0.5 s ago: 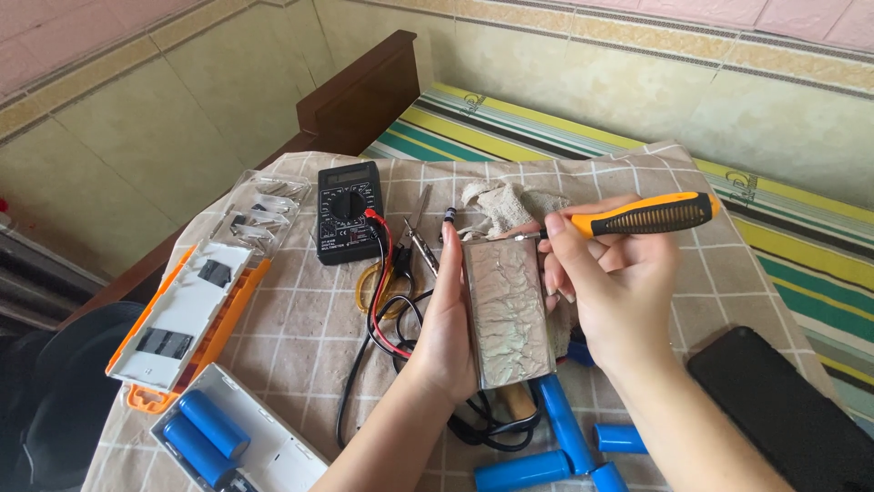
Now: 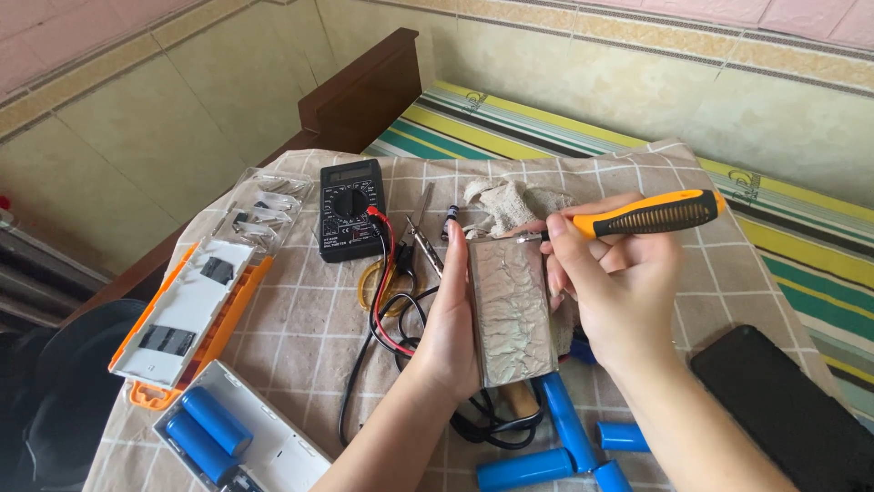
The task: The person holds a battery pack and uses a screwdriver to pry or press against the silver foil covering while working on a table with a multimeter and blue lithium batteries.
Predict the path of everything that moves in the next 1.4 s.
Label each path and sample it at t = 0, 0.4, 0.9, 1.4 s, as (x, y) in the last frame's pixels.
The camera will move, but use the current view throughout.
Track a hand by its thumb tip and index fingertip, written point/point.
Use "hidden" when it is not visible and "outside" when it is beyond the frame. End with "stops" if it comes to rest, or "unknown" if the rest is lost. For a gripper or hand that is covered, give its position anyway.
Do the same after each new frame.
right hand: (554, 225)/(562, 229) (567, 222)/(585, 228) (560, 225)/(576, 229) (555, 229)/(568, 231)

